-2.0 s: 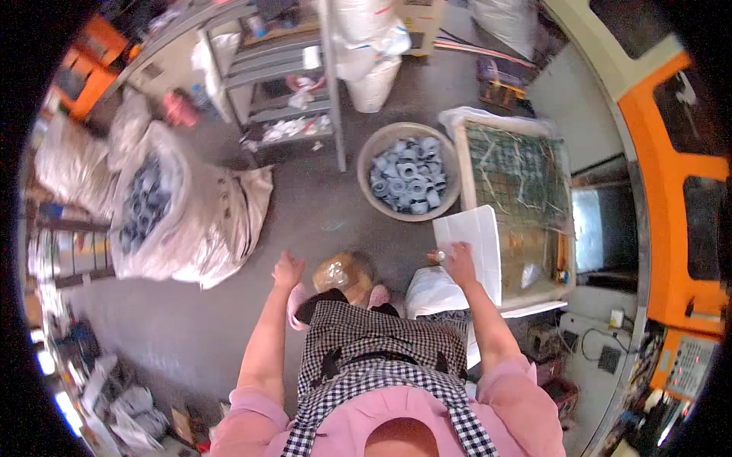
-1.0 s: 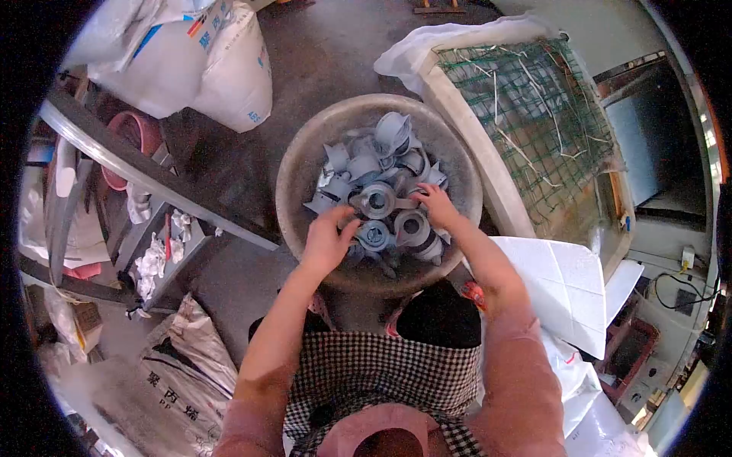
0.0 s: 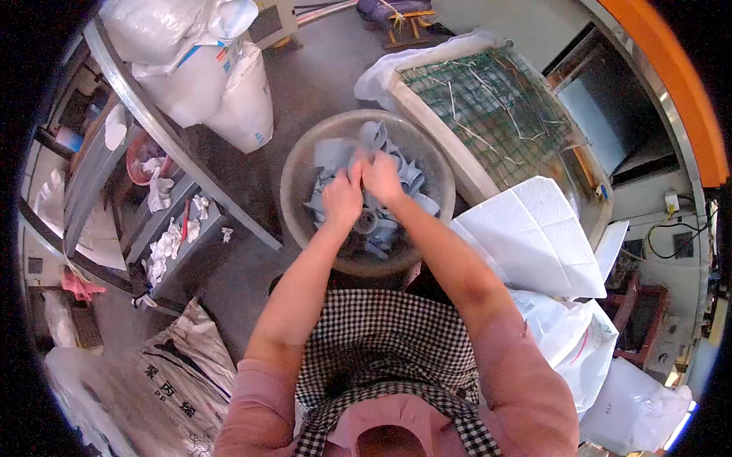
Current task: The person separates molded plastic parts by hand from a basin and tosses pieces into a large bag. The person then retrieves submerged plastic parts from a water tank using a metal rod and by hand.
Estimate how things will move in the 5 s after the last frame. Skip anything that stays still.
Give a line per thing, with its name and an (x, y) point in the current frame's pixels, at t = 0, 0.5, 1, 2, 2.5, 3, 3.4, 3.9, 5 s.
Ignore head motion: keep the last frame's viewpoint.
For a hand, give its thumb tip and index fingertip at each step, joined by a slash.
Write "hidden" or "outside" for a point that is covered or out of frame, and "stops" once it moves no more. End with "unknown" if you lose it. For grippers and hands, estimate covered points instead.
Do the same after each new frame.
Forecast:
bunch of gray plastic spouts with handles: (349, 154) (362, 144) (366, 146) (325, 156) (335, 172) (307, 165) (328, 143) (374, 146) (376, 158)
left hand: (359, 164)/(348, 179) (348, 165)/(338, 176) (337, 149)/(347, 168) (327, 150)/(336, 156) (320, 142)/(327, 144) (299, 143)/(305, 142) (342, 153)/(342, 162) (384, 197)/(372, 185) (384, 196)/(375, 185)
right hand: (354, 155)/(365, 164) (404, 113)/(402, 124) (386, 125)/(384, 135) (390, 226)/(387, 203) (367, 199)/(352, 173) (381, 209)/(388, 199) (384, 116)/(383, 131) (393, 144)/(400, 108) (405, 166)/(414, 136)

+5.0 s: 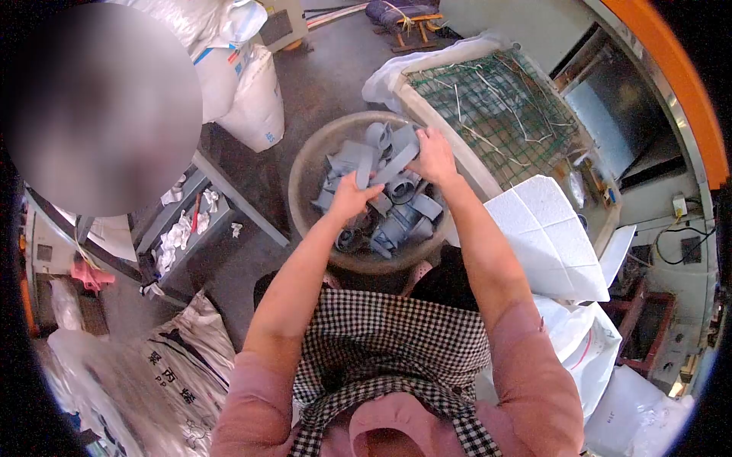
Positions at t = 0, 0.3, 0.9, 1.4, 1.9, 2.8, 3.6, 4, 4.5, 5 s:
bunch of gray plastic spouts with handles: (377, 157) (357, 151) hidden hidden hidden hidden hidden hidden hidden hidden
bunch of gray plastic spouts with handles: hidden hidden hidden (372, 197) (376, 188) (388, 160) (303, 157) (283, 153) (309, 177) (349, 142)
left hand: (384, 193)/(377, 183) (374, 170)/(365, 171) (86, 349)/(84, 350) (186, 234)/(178, 223) (355, 219)/(357, 174) (369, 175)/(379, 174) (307, 141)/(310, 152) (291, 143)/(294, 147) (316, 153)/(318, 158) (349, 148)/(343, 147)
right hand: (407, 165)/(415, 136) (397, 169)/(412, 132) (396, 176)/(393, 154) (416, 225)/(415, 214) (407, 191)/(419, 187) (423, 123)/(411, 137) (382, 246)/(389, 240) (392, 225)/(395, 223) (383, 158)/(376, 166) (362, 163)/(362, 156)

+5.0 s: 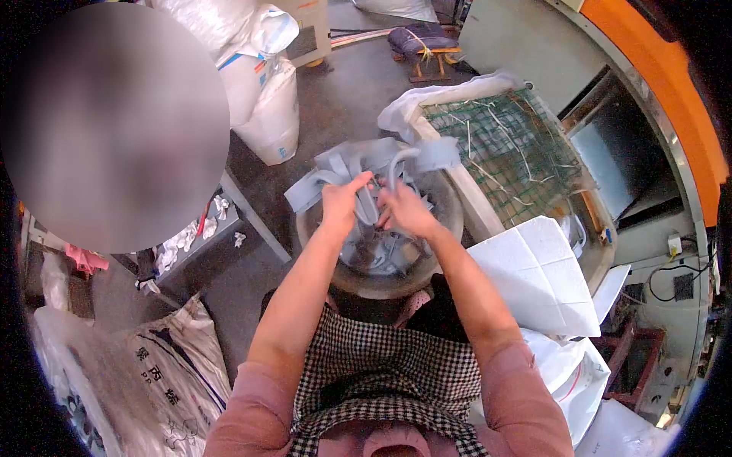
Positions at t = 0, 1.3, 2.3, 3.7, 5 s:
bunch of gray plastic spouts with handles: (364, 169) (224, 167) hidden hidden hidden
bunch of gray plastic spouts with handles: hidden hidden (366, 214) (346, 179) (308, 178)
left hand: (369, 177)/(363, 174) (222, 201)/(205, 194) (363, 253)/(368, 238) (343, 178)/(341, 187) (314, 168)/(321, 170)
right hand: (380, 193)/(380, 186) (380, 221)/(373, 204) (400, 265)/(413, 244) (384, 247)/(388, 248) (383, 232)/(385, 229)

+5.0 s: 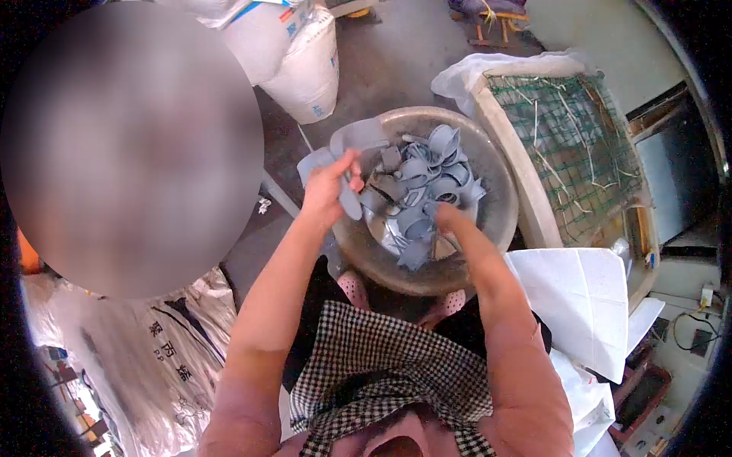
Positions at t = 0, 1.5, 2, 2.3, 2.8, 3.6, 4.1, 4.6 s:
bunch of gray plastic spouts with handles: (341, 158) (370, 169) (412, 178) (408, 162) (422, 171) (434, 170) (465, 182) (461, 184)
left hand: (348, 150)/(358, 151) (417, 172)/(417, 184) (458, 219)/(441, 185) (456, 224)/(443, 179) (460, 259)/(452, 215) (460, 254)/(456, 214) (478, 262)/(484, 213) (469, 267)/(479, 220)
right hand: (426, 216)/(429, 212) (480, 196)/(504, 196) (427, 253)/(461, 214) (429, 250)/(453, 213) (472, 222)/(492, 187) (468, 219)/(475, 192) (437, 234)/(449, 191) (437, 228)/(447, 195)

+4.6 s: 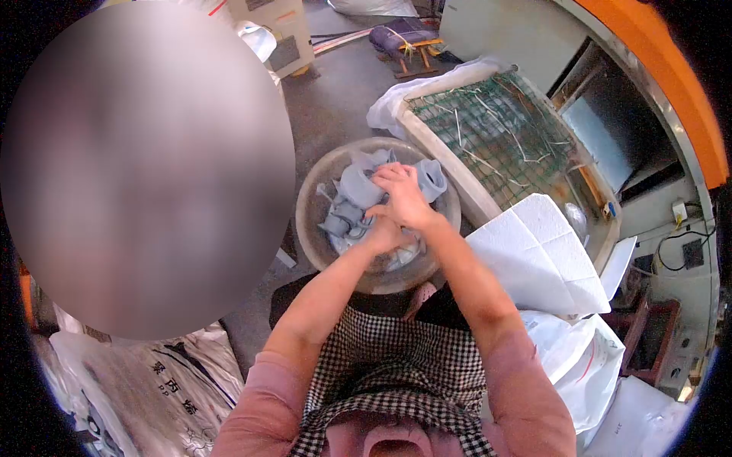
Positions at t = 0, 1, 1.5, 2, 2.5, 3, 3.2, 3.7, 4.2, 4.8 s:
bunch of gray plastic spouts with handles: (389, 179) (380, 154) (295, 189) hidden hidden hidden hidden hidden hidden hidden
white foam board: (540, 249) (540, 249) (540, 249) (544, 272) (546, 289) (555, 287) (574, 280) (564, 259) (562, 267) (562, 267)
gray plastic spout with handle: hidden hidden hidden hidden hidden (568, 243) (568, 243) (568, 243) (569, 238) (591, 215)
left hand: (414, 242)/(411, 204) (391, 203)/(386, 180) (319, 193)/(310, 187) unknown
right hand: (374, 210)/(373, 183) (426, 166)/(432, 154) (433, 171)/(435, 163) (399, 179)/(399, 176) (553, 251)/(562, 238) (577, 302)/(582, 293) (593, 284)/(589, 272) (554, 247)/(560, 249) (567, 249)/(575, 235) (595, 224)/(597, 224)

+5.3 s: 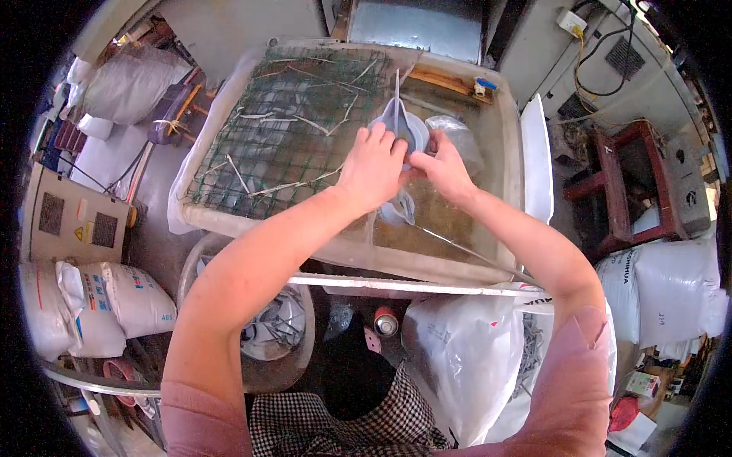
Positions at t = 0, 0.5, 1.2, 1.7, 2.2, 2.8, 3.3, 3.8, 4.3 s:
white foam board: (406, 286) (406, 286) (406, 286) (406, 286) (406, 286) (369, 291) (380, 299) (385, 318) (376, 314)
gray plastic spout with handle: (403, 133) (400, 134) (404, 168) (419, 174) (411, 170) (411, 170) (411, 170) (411, 170) (388, 144)
thin gray plastic sprue: (397, 94) (392, 98) (372, 140) (376, 119) hidden hidden hidden hidden hidden
long metal rod: (469, 251) (469, 251) (469, 251) (469, 251) (466, 249) (465, 248) (528, 230) (617, 264) (548, 222)
left hand: (410, 177)/(401, 147) (402, 171)/(394, 154) (388, 200)/(389, 185) (380, 183)/(384, 172) (528, 395)/(554, 380) (413, 320)/(410, 294) (410, 317)/(410, 303) (407, 328)/(411, 315) (409, 325)/(411, 311)
right hand: (410, 153)/(420, 139) (405, 158)/(421, 136) (400, 185)/(425, 157) (434, 186)/(443, 159) (533, 221)/(532, 193) (479, 262)/(484, 257) (556, 233)/(554, 221) (654, 271)/(652, 260) (578, 231)/(579, 224)

